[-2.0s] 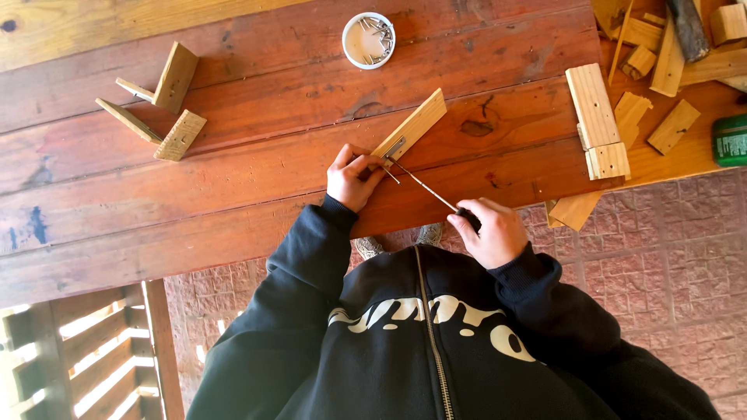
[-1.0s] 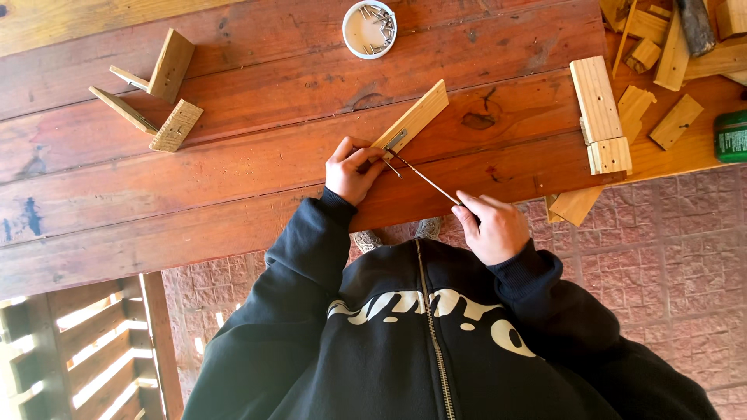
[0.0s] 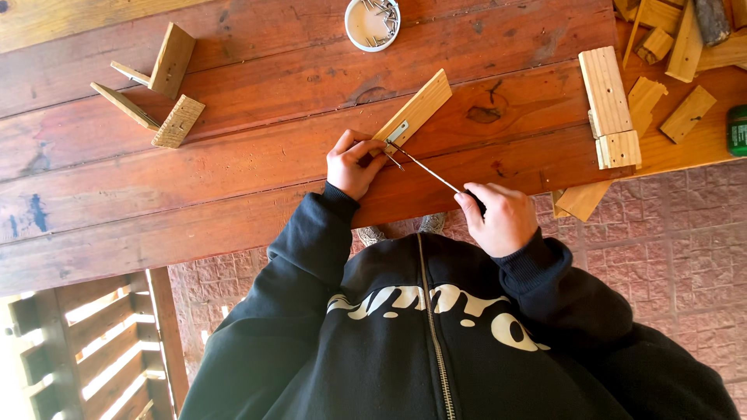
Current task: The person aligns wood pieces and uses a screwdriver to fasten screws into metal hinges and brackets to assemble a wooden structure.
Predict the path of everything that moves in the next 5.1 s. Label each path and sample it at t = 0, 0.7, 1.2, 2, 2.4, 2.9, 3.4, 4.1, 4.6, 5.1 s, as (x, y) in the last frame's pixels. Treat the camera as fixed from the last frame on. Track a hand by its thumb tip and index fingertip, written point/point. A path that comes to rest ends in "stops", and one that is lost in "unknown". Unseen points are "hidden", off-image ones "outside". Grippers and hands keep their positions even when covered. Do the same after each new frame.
long wooden slat with metal bracket: (412, 114) (412, 119) (424, 125) (482, 165) (447, 162) (438, 165) (422, 170) (426, 191) (475, 188) (540, 150)
screwdriver with black and green handle: (449, 186) (467, 181) (553, 121) stops
left hand: (385, 154)/(383, 145) (389, 157)/(384, 143) (402, 153)/(392, 139) (458, 176)/(458, 154) (436, 178)/(436, 154) (435, 172)/(414, 121) (429, 156)/(425, 129) (435, 178)/(440, 156) (498, 181)/(500, 155) (564, 135)/(560, 115)
right hand: (459, 196)/(465, 187) (479, 199)/(484, 185) (551, 142)/(567, 134) (475, 167)/(475, 140) (432, 175)/(443, 160) (427, 142)/(431, 126) (427, 148)/(438, 138) (441, 166)/(451, 155) (493, 170)/(507, 154) (612, 148)/(631, 141)

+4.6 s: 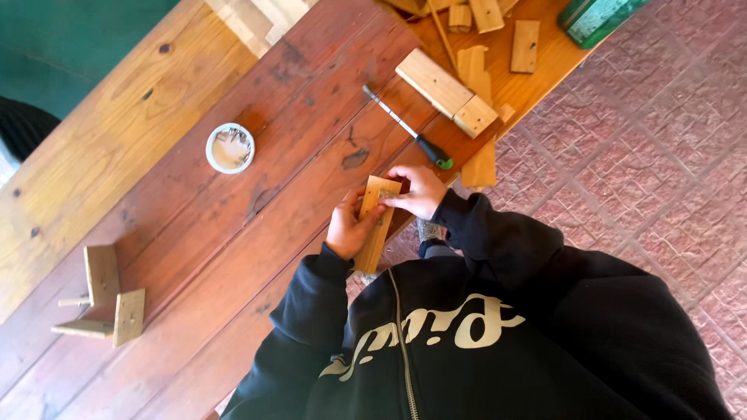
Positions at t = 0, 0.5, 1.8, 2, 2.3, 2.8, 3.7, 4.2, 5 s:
long wooden slat with metal bracket: (375, 224) (397, 167) (360, 191) (320, 214) (278, 246) (264, 241) (260, 217) (267, 215) (258, 218)
small square wood piece with holes: (475, 115) (472, 120) (374, 138) (333, 154) (299, 180) (285, 205) (295, 228) (296, 239) (294, 241)
left hand: (385, 208)/(377, 185) (405, 145)/(395, 131) (354, 176)/(340, 165) (313, 198)/(303, 186) (274, 228)/(267, 215) (260, 224)/(251, 213) (263, 222)/(251, 220) (285, 223)/(264, 219) (280, 229)/(257, 221)
right hand: (379, 201)/(384, 181) (455, 127)/(466, 112) (383, 132)/(377, 131) (339, 148)/(333, 155) (297, 191)/(296, 189) (270, 206)/(265, 197) (295, 200)/(282, 197) (281, 227)/(279, 213) (282, 229)/(281, 216)

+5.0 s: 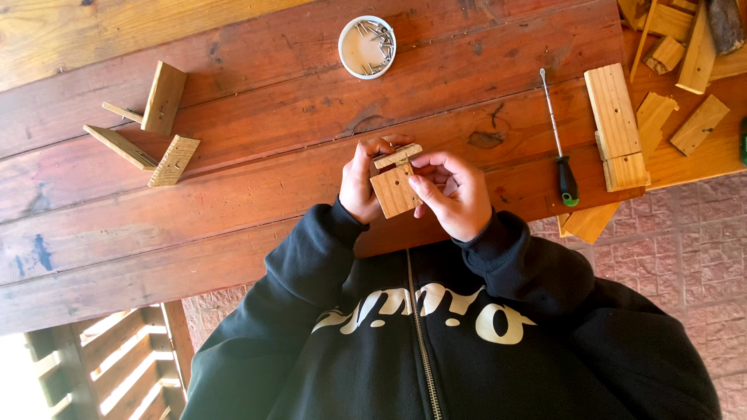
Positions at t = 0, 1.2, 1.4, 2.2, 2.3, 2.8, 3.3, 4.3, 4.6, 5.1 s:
long wooden slat with metal bracket: (397, 156) (396, 156) (394, 160) (387, 162) (389, 164) (389, 168) (389, 166) (377, 157) (386, 161) (381, 157)
small square wood piece with holes: (396, 190) (401, 182) (399, 186) (397, 191) (398, 190) (399, 193) (401, 192) (416, 202) (404, 199) (402, 194)
left hand: (415, 182)/(393, 157) (392, 160)/(389, 155) (399, 169)/(392, 154) (393, 186)/(392, 178) (393, 186)/(394, 179) (393, 190)/(399, 182) (394, 187)/(396, 181) (375, 166)/(372, 170) (386, 171)/(384, 173) (397, 182)/(386, 176)
right hand: (412, 181)/(414, 165) (419, 172)/(423, 165) (415, 173)/(421, 167) (411, 185)/(417, 172) (412, 185)/(419, 169) (411, 187)/(420, 173) (411, 198)/(416, 176) (428, 197)/(432, 182) (427, 209)/(431, 202) (431, 201)/(415, 187)

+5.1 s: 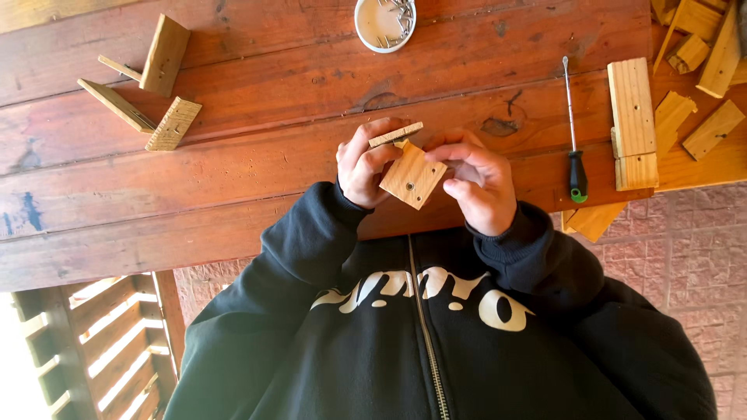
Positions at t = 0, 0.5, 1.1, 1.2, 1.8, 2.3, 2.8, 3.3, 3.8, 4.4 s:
long wooden slat with metal bracket: (396, 134) (403, 140) (397, 146) (401, 147) (404, 150) (401, 157) (401, 156) (400, 157) (410, 148) (418, 143)
small square wood piece with holes: (413, 175) (415, 177) (406, 179) (407, 181) (401, 187) (396, 194) (411, 196) (410, 196) (420, 177) (429, 183)
left hand: (411, 162)/(400, 154) (410, 169)/(408, 157) (405, 177)/(409, 162) (406, 179)/(409, 163) (405, 182)/(408, 165) (398, 187)/(403, 171) (407, 187)/(403, 175) (408, 183)/(403, 174) (409, 172)/(415, 163) (409, 155)/(418, 160)
right hand: (443, 185)/(426, 169) (429, 166)/(435, 146) (423, 181)/(430, 158) (422, 181)/(429, 159) (415, 188)/(418, 166) (414, 196)/(413, 178) (426, 197)/(423, 179) (425, 194)/(424, 177) (430, 189)/(431, 159) (436, 172)/(437, 147)

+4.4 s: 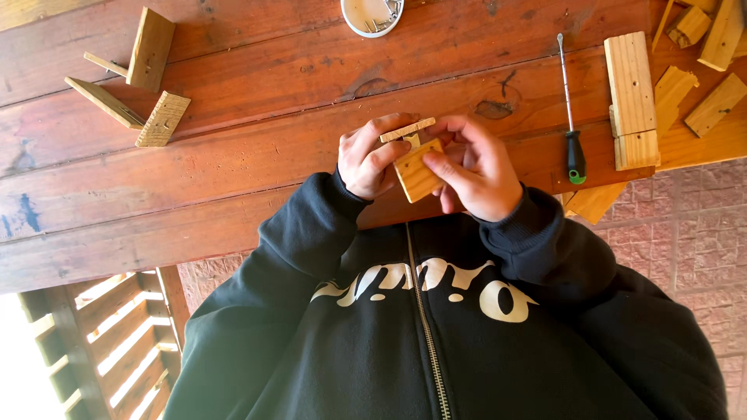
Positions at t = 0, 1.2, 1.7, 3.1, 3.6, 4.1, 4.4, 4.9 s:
long wooden slat with metal bracket: (407, 129) (396, 128) (390, 131) (379, 122) (349, 90) (330, 48) (336, 41) (329, 48)
small square wood piece with holes: (421, 170) (411, 159) (407, 156) (396, 152) (371, 115) (357, 74) (361, 66) (354, 71)
left hand: (399, 143)/(408, 147) (403, 157)/(403, 146) (396, 163)/(396, 152) (376, 159)/(386, 145) (361, 114)/(358, 109) (347, 69)/(341, 69) (348, 62)/(347, 63) (346, 69)/(342, 69)
right hand: (428, 159)/(428, 133) (416, 140)/(429, 123) (417, 156)/(425, 127) (409, 153)/(414, 128) (430, 92)/(433, 83) (380, 22)/(378, 19) (383, 21)/(381, 24) (393, 26)/(390, 30)

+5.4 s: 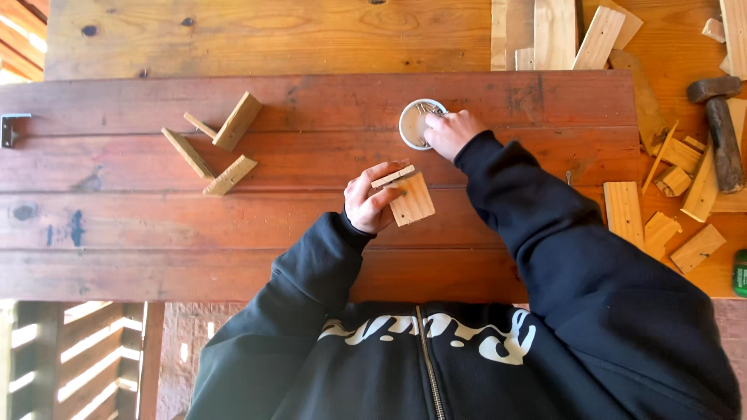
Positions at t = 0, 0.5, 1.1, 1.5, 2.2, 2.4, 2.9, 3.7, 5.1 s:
long wooden slat with metal bracket: (393, 176) (394, 204) (439, 220) (443, 248) (446, 267) (448, 270) (447, 272) (482, 254) (444, 226)
screwdriver with black and green handle: (568, 178) (568, 178) (568, 178) (568, 178) (568, 178) (568, 178) (568, 178) (568, 178) (525, 258)
small square wood piece with holes: (410, 198) (411, 228) (450, 248) (436, 198) (456, 209) (458, 216) (458, 218) (495, 202) (429, 173)
small metal screw: hidden hidden (486, 258) (479, 246) (458, 232) (461, 232) (459, 229) hidden hidden
left hand: (402, 190)/(401, 193) (402, 226)/(403, 222) (440, 242)/(442, 241) (435, 213)/(432, 196) (451, 237)/(448, 214) (456, 239)/(451, 215) (453, 241)/(453, 216) (491, 223)/(490, 201) (433, 195)/(424, 177)
right hand: (437, 131)/(441, 137) (446, 159)/(447, 154) (487, 260)/(487, 262) (488, 244)/(484, 244) (458, 236)/(460, 235) (460, 235)/(462, 235) (454, 234)/(460, 236) (539, 263)/(539, 263) (525, 262)/(506, 257)

